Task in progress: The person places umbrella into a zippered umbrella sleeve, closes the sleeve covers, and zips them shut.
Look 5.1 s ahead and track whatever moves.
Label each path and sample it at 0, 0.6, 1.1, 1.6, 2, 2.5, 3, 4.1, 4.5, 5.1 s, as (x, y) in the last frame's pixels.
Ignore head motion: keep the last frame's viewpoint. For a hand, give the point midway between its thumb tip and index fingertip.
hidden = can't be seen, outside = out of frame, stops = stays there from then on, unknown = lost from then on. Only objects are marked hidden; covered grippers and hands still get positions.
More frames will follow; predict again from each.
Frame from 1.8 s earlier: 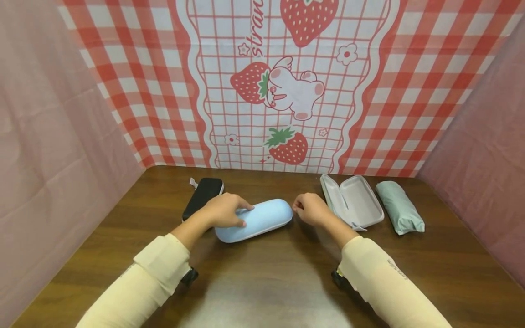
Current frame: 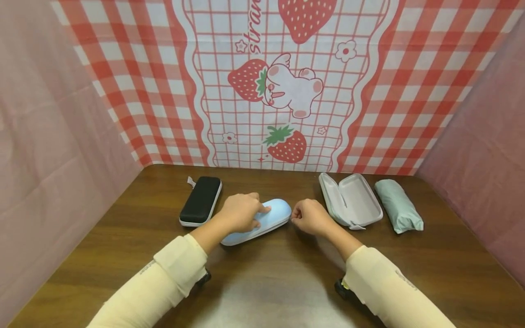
light blue zippered umbrella case: (256, 222) (257, 224) (258, 227) (260, 225) (262, 213) (265, 209) (264, 210) (266, 218) stops
left hand: (271, 218) (274, 213) (272, 224) (274, 225) (275, 210) (277, 205) (275, 205) (264, 214) (265, 214) (269, 214)
right hand: (299, 219) (282, 228) (287, 223) (286, 227) (287, 227) (291, 230) (289, 235) (308, 219) (308, 221) (302, 223)

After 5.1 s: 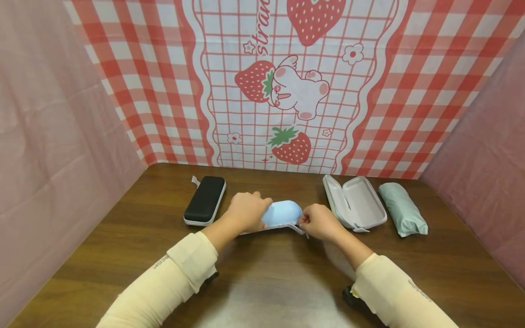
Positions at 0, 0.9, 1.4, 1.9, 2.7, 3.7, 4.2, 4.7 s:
light blue zippered umbrella case: (267, 217) (266, 219) (252, 218) (237, 214) (232, 210) stops
left hand: (273, 214) (269, 222) (256, 219) (244, 211) (242, 203) (289, 200) (321, 200) (339, 204)
right hand: (306, 224) (306, 220) (317, 215) (338, 212) (363, 213) (380, 207) (404, 197) (404, 201)

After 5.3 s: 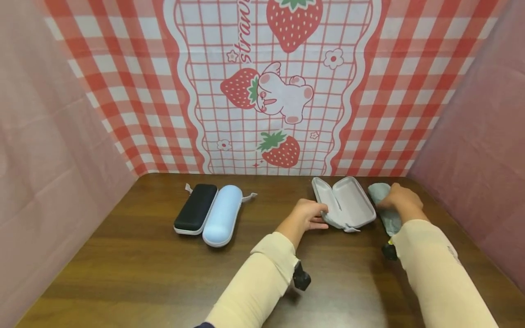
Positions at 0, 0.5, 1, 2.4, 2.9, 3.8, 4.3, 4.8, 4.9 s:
pale mint zippered umbrella case: (343, 203) (334, 205) (325, 204) (324, 211) (324, 213) (327, 216) (324, 218) (322, 223) (322, 224)
folded mint green umbrella: (389, 209) (387, 214) (376, 211) (336, 205) (335, 211) (339, 216) (333, 218) (330, 221) (329, 221)
left hand: (328, 208) (317, 208) (311, 204) (308, 200) (310, 200) (315, 204) (312, 200) (304, 191) (303, 193)
right hand: (391, 198) (388, 208) (379, 201) (339, 195) (335, 198) (339, 201) (332, 204) (327, 210) (327, 210)

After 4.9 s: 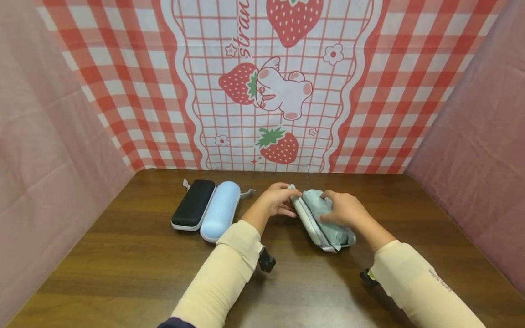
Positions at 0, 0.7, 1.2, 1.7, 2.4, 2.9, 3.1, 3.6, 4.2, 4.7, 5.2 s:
pale mint zippered umbrella case: (320, 220) (319, 223) (314, 223) (313, 222) (315, 221) (316, 220) (316, 220) (316, 220) (309, 218) stops
folded mint green umbrella: (327, 218) (331, 223) (325, 222) (324, 220) (324, 219) (327, 219) (326, 219) (325, 220) (319, 220) (313, 221) (310, 224)
left hand: (301, 190) (296, 195) (292, 194) (299, 201) (303, 201) (301, 200) (302, 200) (303, 199) (294, 196) (301, 195) (315, 206)
right hand: (325, 207) (326, 209) (323, 212) (327, 232) (332, 230) (343, 233) (341, 232) (341, 231) (327, 219) (322, 222) (320, 225)

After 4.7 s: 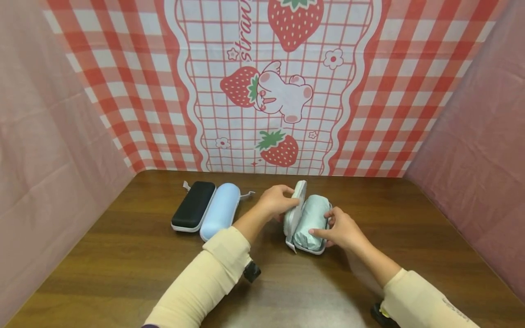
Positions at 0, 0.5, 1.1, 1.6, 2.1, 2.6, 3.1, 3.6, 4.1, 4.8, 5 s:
left hand: (301, 197) (315, 209) (320, 217) (322, 228) (302, 215) (303, 226) (302, 227) (293, 222) stops
right hand: (322, 225) (319, 227) (331, 218) (328, 217) (330, 219) (339, 215) (350, 206) (349, 206) (329, 211) (299, 211) (296, 213)

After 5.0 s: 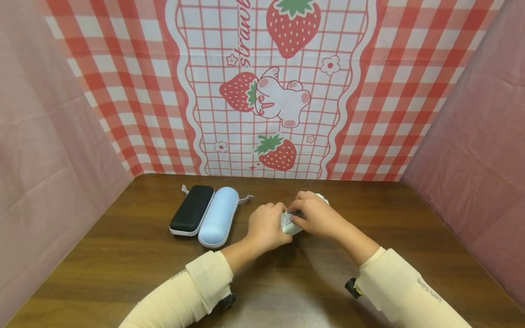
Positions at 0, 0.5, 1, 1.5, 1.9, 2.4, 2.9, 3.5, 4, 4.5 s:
pale mint zippered umbrella case: (299, 220) (298, 220) (296, 220) (296, 218) (296, 220) (295, 229) (291, 234) (285, 231) stops
left hand: (292, 224) (291, 226) (292, 224) (291, 224) (290, 226) (288, 230) (282, 234) (277, 225) (295, 233) (293, 234)
right hand: (295, 216) (297, 217) (307, 211) (321, 202) (321, 201) (328, 202) (322, 213) (316, 213) (317, 215) (324, 222)

